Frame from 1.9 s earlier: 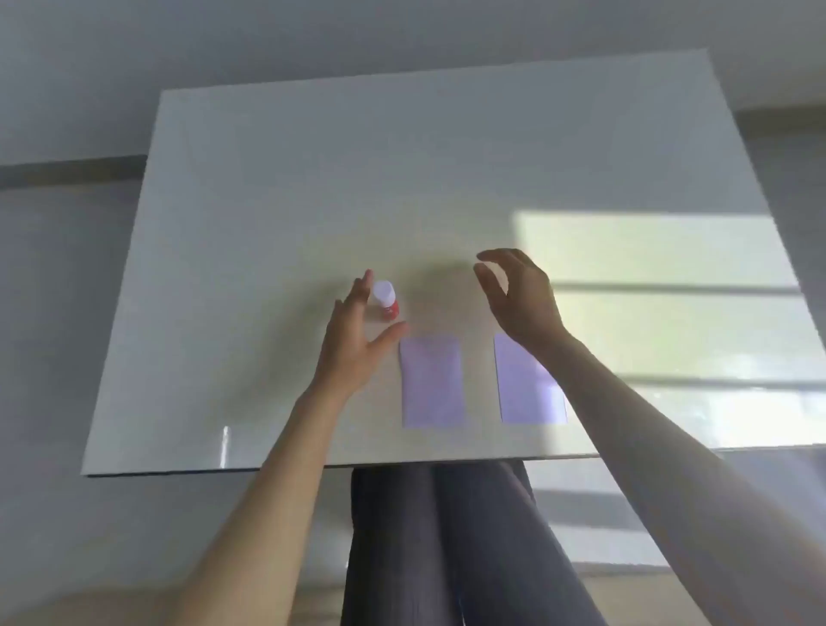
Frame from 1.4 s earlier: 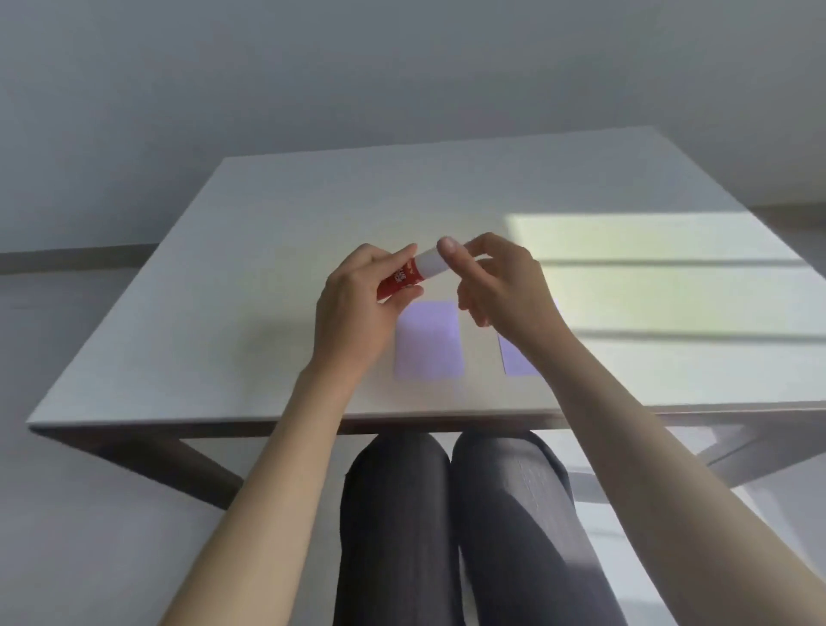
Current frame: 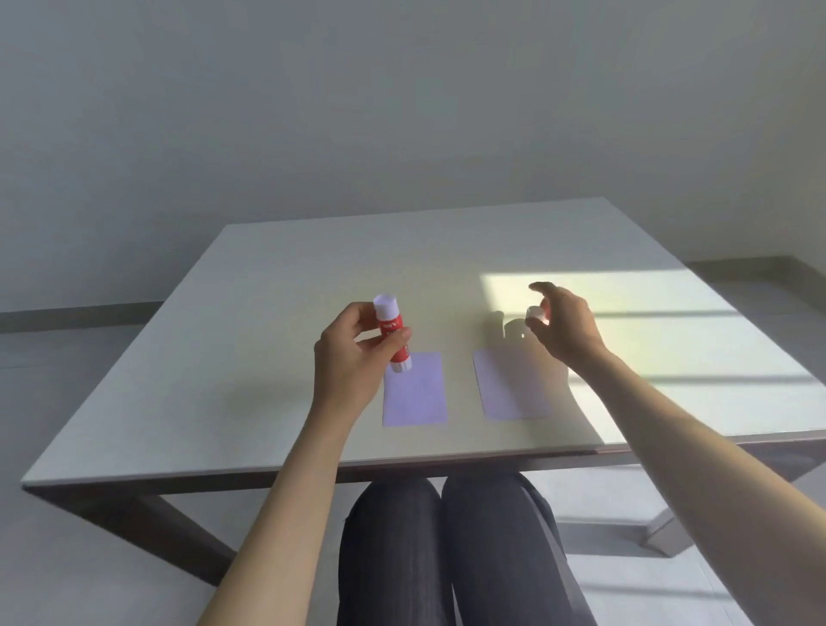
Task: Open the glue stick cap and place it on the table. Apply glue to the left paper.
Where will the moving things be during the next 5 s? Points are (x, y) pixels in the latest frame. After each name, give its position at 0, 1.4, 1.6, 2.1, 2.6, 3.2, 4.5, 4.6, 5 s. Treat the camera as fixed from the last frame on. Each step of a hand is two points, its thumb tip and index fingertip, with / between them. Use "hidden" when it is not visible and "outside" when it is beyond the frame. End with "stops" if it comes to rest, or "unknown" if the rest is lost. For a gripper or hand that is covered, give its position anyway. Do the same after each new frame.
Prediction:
red glue stick: (394, 334) (434, 326) (425, 320) (425, 315) (425, 335) (428, 330) (430, 407) (434, 419) (448, 410)
left hand: (403, 330)/(395, 318) (434, 313)/(424, 300) (421, 309)/(416, 297) (423, 310)/(419, 295) (423, 328)/(428, 313) (398, 408)/(379, 324) (400, 412)/(397, 348) stops
right hand: (531, 319)/(534, 287) (463, 313)/(459, 369) (453, 334)/(446, 334) (455, 330)/(448, 336) (455, 330)/(445, 381) (429, 329)/(426, 331) (420, 412)/(417, 403) (421, 423)/(419, 415) (431, 416)/(434, 412)

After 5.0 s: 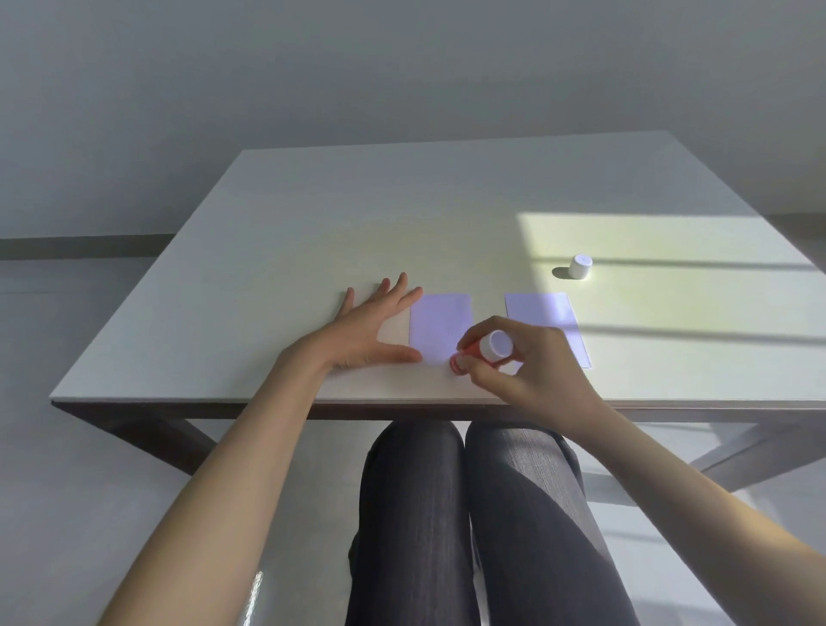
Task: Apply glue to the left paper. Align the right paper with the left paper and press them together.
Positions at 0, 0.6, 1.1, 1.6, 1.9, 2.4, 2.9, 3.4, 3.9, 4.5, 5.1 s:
red glue stick: (480, 352) (507, 298) (449, 363) (383, 235) (378, 242) stops
lilac paper with printed marks: (440, 328) (440, 328) (440, 328) (440, 328) (440, 328) (440, 328) (475, 274) (522, 285) (560, 310) (549, 322) (541, 327)
left hand: (426, 354)/(420, 285) (420, 341)/(409, 268) (451, 365)/(455, 352) (387, 226)/(383, 230) (383, 234)/(381, 239) (364, 259)/(313, 228) (382, 284)/(383, 281) (481, 306)/(472, 298) (525, 314)/(502, 302) (512, 326)/(491, 314) (517, 327)/(516, 295)
right hand: (461, 358)/(464, 354) (528, 300)/(520, 304) (463, 367)/(428, 365) (467, 430)/(427, 403) (475, 418)/(437, 392) (397, 407)/(417, 360) (542, 282)/(532, 289) (566, 319)/(557, 322) (596, 329)/(592, 340) (585, 337)/(586, 347) (579, 334)/(563, 327)

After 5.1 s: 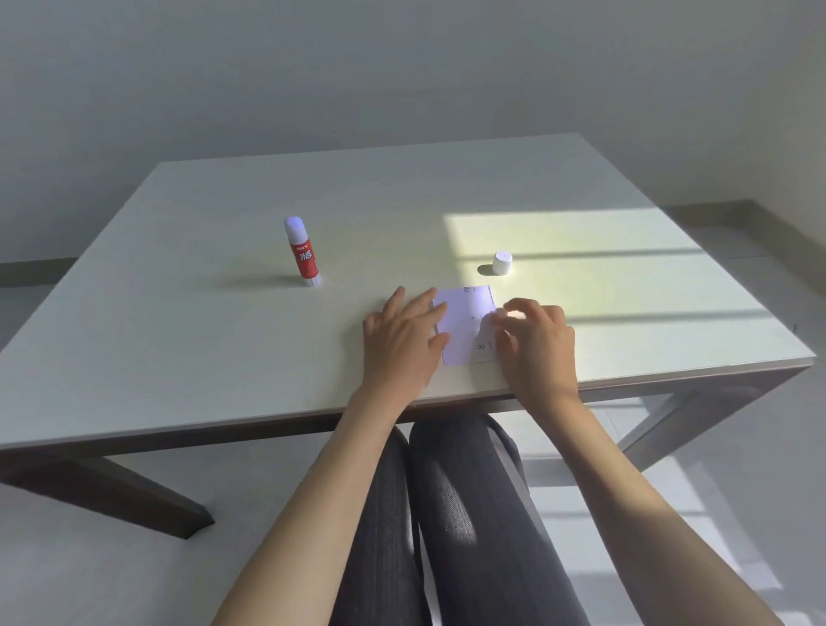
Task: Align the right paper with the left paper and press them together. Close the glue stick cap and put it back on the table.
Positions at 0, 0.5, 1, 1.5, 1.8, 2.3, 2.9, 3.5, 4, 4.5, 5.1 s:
red glue stick: (303, 253) (303, 253) (303, 253) (303, 253) (303, 253) (303, 253) (303, 253) (336, 248) (371, 244) (354, 244) (364, 268)
lilac paper with printed marks: (466, 324) (404, 328) (376, 321) stops
left hand: (445, 326)/(443, 295) (402, 345)/(391, 297) (398, 355)/(388, 295) (398, 355)/(388, 294) (398, 356)/(388, 293) (399, 358)/(387, 293) (392, 346)/(375, 280) (341, 243)/(353, 253) (371, 236)/(381, 232) (357, 231)/(365, 233) (368, 246)/(365, 257)
right hand: (503, 328)/(489, 322) (444, 339)/(435, 324) (411, 339)/(404, 301) (417, 317)/(420, 277) (408, 329)/(404, 288) (404, 326)/(404, 279) (413, 327)/(414, 276) (437, 293)/(435, 279) (395, 275)/(396, 282) (385, 266)/(374, 288) (383, 307)/(404, 306)

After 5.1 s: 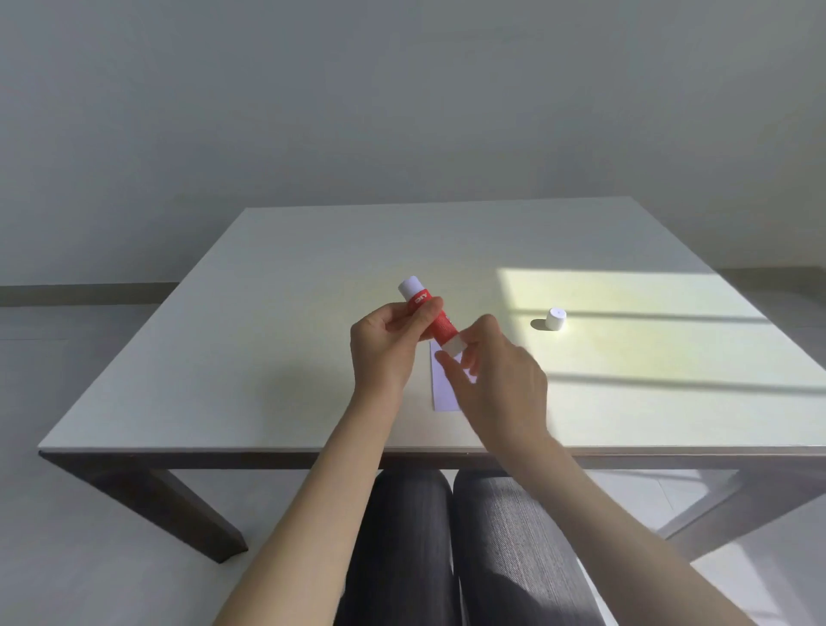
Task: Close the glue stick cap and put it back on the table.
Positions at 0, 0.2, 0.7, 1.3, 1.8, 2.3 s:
red glue stick: (432, 318) (424, 325) (411, 322) (439, 348) (415, 301) (398, 303)
white glue stick cap: (555, 319) (555, 319) (516, 315) (468, 336) (420, 281) (397, 281)
left hand: (438, 298)/(434, 308) (445, 307)/(416, 313) (435, 323)/(419, 311) (464, 355)/(441, 340) (434, 310)/(404, 306) (417, 307)/(391, 303)
right hand: (446, 355)/(466, 355) (424, 376)/(458, 328) (514, 309)/(508, 302) (456, 311)/(506, 347) (487, 295)/(508, 344) (491, 354)/(510, 372)

